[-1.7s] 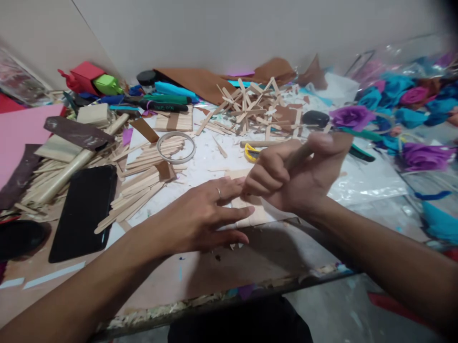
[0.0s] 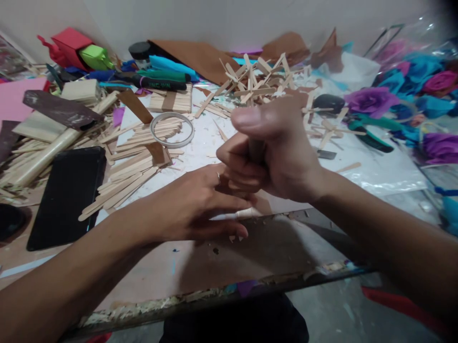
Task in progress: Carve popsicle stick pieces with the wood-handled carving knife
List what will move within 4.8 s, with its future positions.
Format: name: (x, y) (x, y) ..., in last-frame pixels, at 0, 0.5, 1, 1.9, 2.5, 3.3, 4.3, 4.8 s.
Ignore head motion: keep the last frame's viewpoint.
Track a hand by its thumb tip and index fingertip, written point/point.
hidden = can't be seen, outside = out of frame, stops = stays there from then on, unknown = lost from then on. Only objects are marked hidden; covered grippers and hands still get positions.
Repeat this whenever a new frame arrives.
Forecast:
wood-handled carving knife: (256, 150) hidden hidden (305, 60) (273, 128) (254, 135) (257, 142) (240, 153)
left hand: (244, 238)/(266, 216) (242, 236)/(245, 231) (238, 230)/(244, 237) (245, 236)/(258, 209) (243, 237)/(270, 206) (246, 238)/(267, 208) (245, 236)/(263, 210) (244, 233)/(246, 224)
right hand: (210, 114)/(250, 155) (163, 136)/(231, 170) (164, 138)/(225, 167) outside/(304, 104) (229, 88)/(285, 154) (197, 86)/(269, 155) (203, 115)/(267, 149) (186, 124)/(244, 163)

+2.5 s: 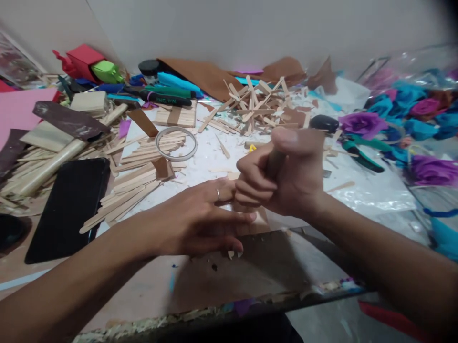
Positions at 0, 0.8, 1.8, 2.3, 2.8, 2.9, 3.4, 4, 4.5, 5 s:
wood-handled carving knife: (275, 163) (259, 171) (260, 172) (245, 182) (264, 168) (269, 164) (291, 147) (269, 159) (251, 179) (269, 160)
popsicle stick piece: hidden hidden hidden hidden hidden hidden hidden (231, 223) (230, 236) hidden
left hand: (244, 256)/(270, 226) (246, 256)/(267, 227) (245, 255)/(263, 228) (244, 250)/(246, 241) (242, 253)/(247, 248) (243, 252)/(258, 239) (245, 254)/(264, 228) (244, 264)/(262, 230) (246, 260)/(255, 237) (246, 256)/(246, 242)
right hand: (238, 131)/(286, 183) (212, 134)/(271, 183) (211, 145)/(269, 179) (197, 155)/(248, 189) (178, 177)/(234, 195) (190, 161)/(243, 194) (263, 109)/(297, 172) (221, 128)/(276, 177) (201, 153)/(245, 184) (186, 167)/(234, 192)

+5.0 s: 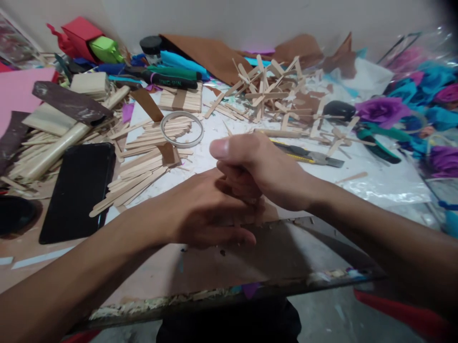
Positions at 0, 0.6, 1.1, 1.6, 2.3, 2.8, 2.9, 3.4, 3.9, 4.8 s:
wood-handled carving knife: (288, 141) (312, 117) (325, 113) (325, 125) (341, 140) (339, 138) (336, 139) (334, 134) (335, 133) outside
left hand: (255, 241)/(254, 228) (257, 244)/(266, 215) (259, 245)/(275, 210) (263, 242)/(277, 203) (266, 245)/(272, 199) (267, 247)/(272, 198) (269, 249)/(272, 198) (270, 249)/(273, 197) (268, 248)/(273, 197) (266, 244)/(271, 197)
right hand: (197, 147)/(247, 176) (353, 16)/(314, 141) outside/(322, 138) (369, 31)/(328, 145) (360, 87)/(343, 163) (337, 97)/(343, 163) (334, 104)/(340, 163) (340, 88)/(338, 157) (328, 91)/(338, 160) unknown

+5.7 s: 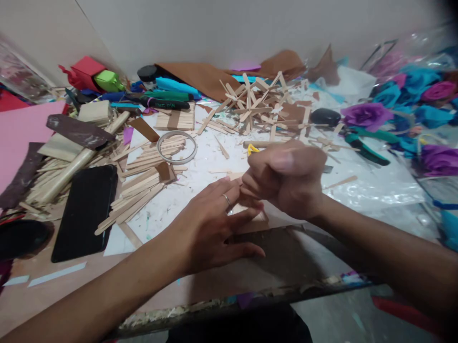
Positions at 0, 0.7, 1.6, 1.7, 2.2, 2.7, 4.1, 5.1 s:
wood-handled carving knife: (275, 178) (299, 174) (292, 146) (292, 145) (282, 172) (291, 157) (303, 162) (298, 168)
left hand: (263, 256)/(263, 214) (262, 256)/(264, 215) (259, 257)/(263, 210) (259, 257)/(263, 209) (260, 256)/(264, 212) (261, 257)/(261, 206) (253, 255)/(258, 215) (255, 256)/(260, 214)
right hand: (258, 157)/(284, 190) (295, 146)/(303, 188) (310, 79)/(296, 159) (304, 84)/(297, 160) (277, 145)/(294, 185) (324, 73)/(298, 162) (297, 115)/(315, 181) (295, 107)/(317, 185)

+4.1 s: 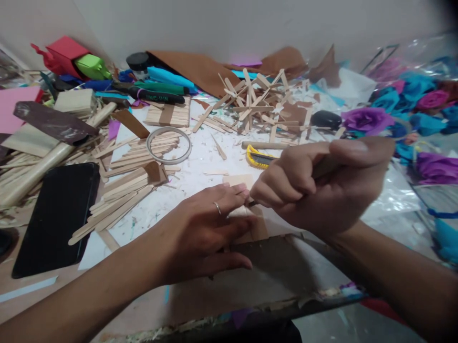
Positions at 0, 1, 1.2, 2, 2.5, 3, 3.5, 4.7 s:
wood-handled carving knife: (321, 170) (317, 178) (318, 177) (300, 186) (332, 164) (353, 162) (341, 154) (319, 159)
popsicle stick piece: hidden hidden hidden hidden (254, 250) (251, 227) (260, 201) (248, 210)
left hand: (251, 267)/(257, 221) (253, 269)/(260, 222) (253, 270)/(259, 221) (254, 265)/(261, 229) (251, 244)/(251, 239) (242, 229)/(250, 230) (242, 217)/(240, 191) (228, 223)/(235, 229)

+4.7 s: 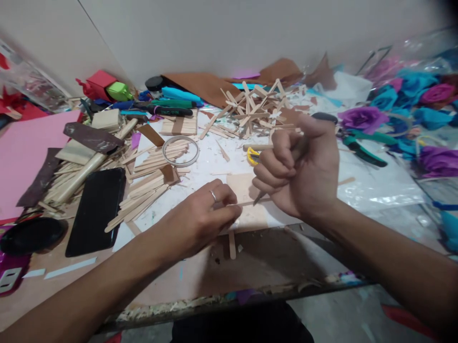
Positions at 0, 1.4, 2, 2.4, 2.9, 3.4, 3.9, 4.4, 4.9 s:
wood-handled carving knife: (296, 153) (280, 159) (296, 156) (298, 144) (295, 145) (280, 162) (288, 162) (281, 175) (258, 194)
popsicle stick piece: (248, 203) (244, 197) (247, 196) (243, 198) (245, 200) (254, 209) (249, 213) (247, 216) hidden
left hand: (231, 215)/(237, 220) (231, 211)/(243, 212) (235, 213)/(242, 217) (233, 206)/(242, 196) (232, 203)/(231, 207) (231, 215)/(233, 222) (238, 210)/(228, 217) (236, 215)/(233, 215) unknown
right hand: (298, 99)/(301, 167) (293, 100)/(283, 170) (314, 100)/(295, 175) (316, 94)/(307, 155) (319, 81)/(298, 157) (298, 94)/(277, 165) (328, 84)/(292, 187) (296, 107)/(291, 201) (242, 164)/(268, 213)

